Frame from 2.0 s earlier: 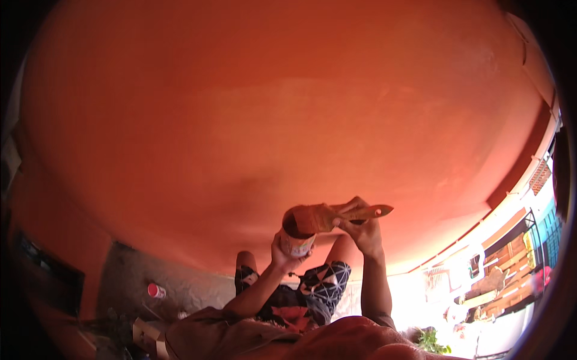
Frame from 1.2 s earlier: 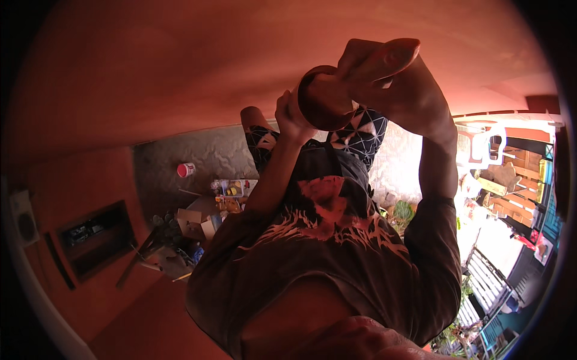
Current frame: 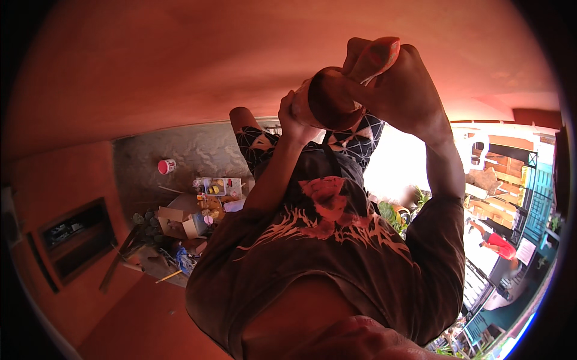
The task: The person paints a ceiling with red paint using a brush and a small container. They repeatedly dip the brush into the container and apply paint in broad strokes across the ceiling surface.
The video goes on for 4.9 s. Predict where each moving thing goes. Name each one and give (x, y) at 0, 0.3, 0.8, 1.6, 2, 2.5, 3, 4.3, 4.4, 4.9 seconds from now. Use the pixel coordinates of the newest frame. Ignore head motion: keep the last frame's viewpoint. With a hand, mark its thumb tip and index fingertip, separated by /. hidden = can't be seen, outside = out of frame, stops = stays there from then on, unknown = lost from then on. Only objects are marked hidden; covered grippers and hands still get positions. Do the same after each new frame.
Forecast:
small paint can: (327, 99) (334, 101) (334, 106) (341, 98) (341, 102) (342, 108) (336, 92) (318, 50) (318, 50) (337, 45)
wide paintbrush with wooden handle: (357, 78) (357, 72) (343, 70) (366, 75) (385, 82) (366, 85) (385, 42) (382, 36) (380, 34) (405, 44)
left hand: (285, 90)/(316, 75) (297, 92)/(324, 80) (297, 92)/(326, 84) (299, 88)/(330, 80) (304, 91)/(328, 81) (308, 92)/(333, 84) (296, 85)/(322, 73) (281, 49)/(315, 40) (282, 49)/(317, 40) (309, 40)/(345, 41)
right hand: (343, 79)/(355, 75) (350, 70)/(362, 68) (347, 70)/(335, 55) (364, 91)/(367, 85) (386, 96)/(381, 90) (370, 93)/(360, 90) (388, 56)/(391, 55) (413, 38)/(408, 36) (411, 39)/(403, 34) (428, 55)/(414, 36)

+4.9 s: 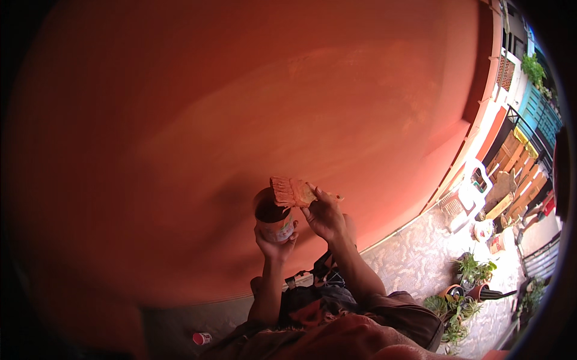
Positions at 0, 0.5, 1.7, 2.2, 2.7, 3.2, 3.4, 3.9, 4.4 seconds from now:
small paint can: (274, 216) (285, 206) (227, 242) (229, 237) (232, 237) (248, 227) (248, 225) (246, 224) (252, 220)
wide paintbrush with wooden handle: (302, 193) (323, 183) (174, 157) (312, 102) (205, 156) (358, 84) (407, 86) (298, 89) (334, 85)
left hand: (256, 221)/(278, 210) (267, 214)/(293, 204) (215, 254)/(228, 236) (217, 247)/(230, 232) (220, 247)/(234, 231) (229, 238)/(248, 224) (235, 234)/(257, 220) (233, 233)/(254, 218) (239, 230)/(262, 218)
right hand: (319, 189)/(307, 183) (334, 181)/(326, 175) (164, 162)/(168, 148) (304, 96)/(314, 89) (206, 155)/(192, 142) (352, 82)/(357, 73) (394, 77)/(396, 72) (288, 88)/(287, 80) (328, 82)/(326, 68)

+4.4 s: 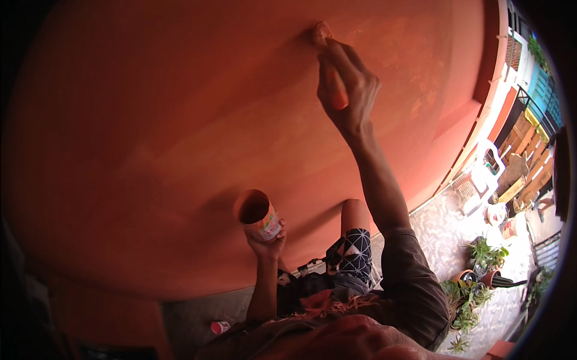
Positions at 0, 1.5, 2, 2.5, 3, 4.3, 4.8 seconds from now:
small paint can: (258, 214) (266, 213) (266, 210) (271, 206) (275, 206) (277, 210) (265, 217)
wide paintbrush with wooden handle: (331, 68) (416, 47) (328, 70) (455, 46) (378, 50) (459, 44) (262, 114)
left hand: (244, 225)/(268, 211) (253, 220)/(277, 207) (252, 215)/(279, 205) (259, 211)/(284, 203) (262, 212)/(287, 203) (262, 216)/(287, 206) (250, 224)/(273, 213)
right hand: (323, 65)/(319, 49) (416, 41)/(418, 36) (335, 68)/(329, 48) (447, 37)/(448, 35) (373, 48)/(370, 40) (451, 39)/(451, 34) (250, 103)/(238, 96)

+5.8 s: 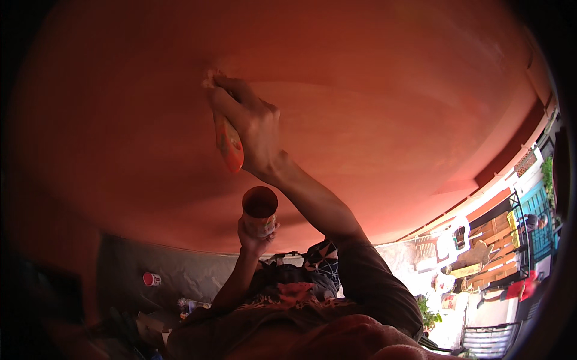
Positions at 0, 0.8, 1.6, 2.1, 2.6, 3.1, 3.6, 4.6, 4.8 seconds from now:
small paint can: (260, 211) (256, 213) (248, 214) (246, 217) (246, 215) (250, 215) (248, 212) (251, 212) (253, 211)
wide paintbrush with wooden handle: (223, 121) (239, 106) (289, 96) (305, 81) (213, 108) (385, 106) (261, 130) (293, 94) (423, 108)
left hand: (241, 215)/(266, 209) (237, 219)/(260, 210) (231, 219)/(254, 210) (231, 222)/(253, 213) (230, 222)/(253, 213) (235, 218)/(255, 213) (235, 216)/(257, 210) (236, 214)/(261, 210) (238, 212)/(263, 209)
right hand: (225, 112)/(216, 91) (238, 103)/(226, 84) (288, 89)/(285, 69) (292, 71)/(302, 65) (210, 101)/(202, 87) (380, 95)/(390, 91) (266, 109)/(261, 96) (273, 94)/(270, 81) (421, 99)/(424, 92)

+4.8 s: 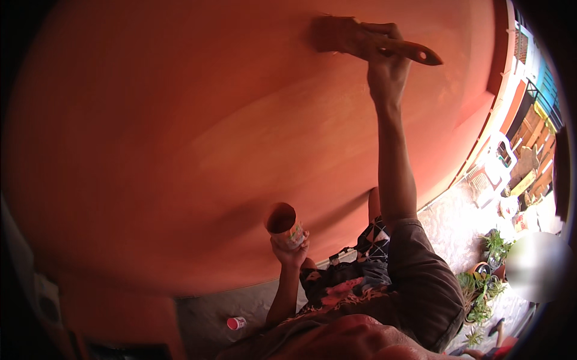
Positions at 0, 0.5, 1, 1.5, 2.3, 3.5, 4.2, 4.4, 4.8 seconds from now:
small paint can: (285, 226) (285, 221) (287, 220) (288, 216) (291, 215) (289, 221) (283, 238) (282, 236) (287, 238)
wide paintbrush with wooden handle: (371, 43) (373, 56) (396, 53) (446, 42) (477, 43) (339, 87) (428, 57) (340, 103) (430, 55)
left hand: (271, 233)/(293, 221) (271, 229)/(295, 219) (274, 225)/(298, 215) (275, 220)/(302, 213) (280, 219)/(305, 212) (278, 226)/(302, 215) (273, 245)/(295, 230) (272, 244)/(295, 228) (278, 247)/(297, 229)
right hand: (362, 36)/(362, 27) (367, 56)/(366, 42) (386, 47)/(388, 43) (440, 37)/(439, 33) (469, 33)/(469, 33) (338, 81)/(332, 74) (415, 50)/(416, 45) (337, 97)/(331, 84) (426, 50)/(429, 46)

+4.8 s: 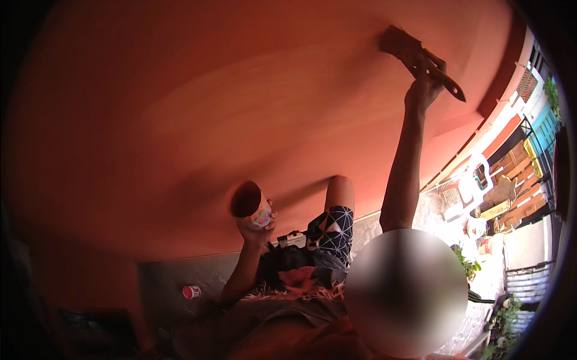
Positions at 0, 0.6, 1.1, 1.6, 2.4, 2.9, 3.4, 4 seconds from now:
small paint can: (251, 205) (248, 204) (246, 210) (264, 198) (303, 215) stops
wide paintbrush with wooden handle: (421, 61) (206, 120) (271, 71) (332, 126) (314, 192) (298, 203) (294, 204) (297, 195)
left hand: (241, 212)/(261, 198) (233, 213)/(255, 198) (233, 219)/(251, 203) (246, 203)/(266, 190) (269, 208)/(294, 196) stops
right hand: (418, 55)/(422, 53) (206, 119)/(191, 109) (258, 69)/(262, 63) (336, 123)/(340, 114) (307, 200)/(306, 197) (292, 208)/(299, 202) (287, 211)/(293, 201) (292, 194)/(288, 185)

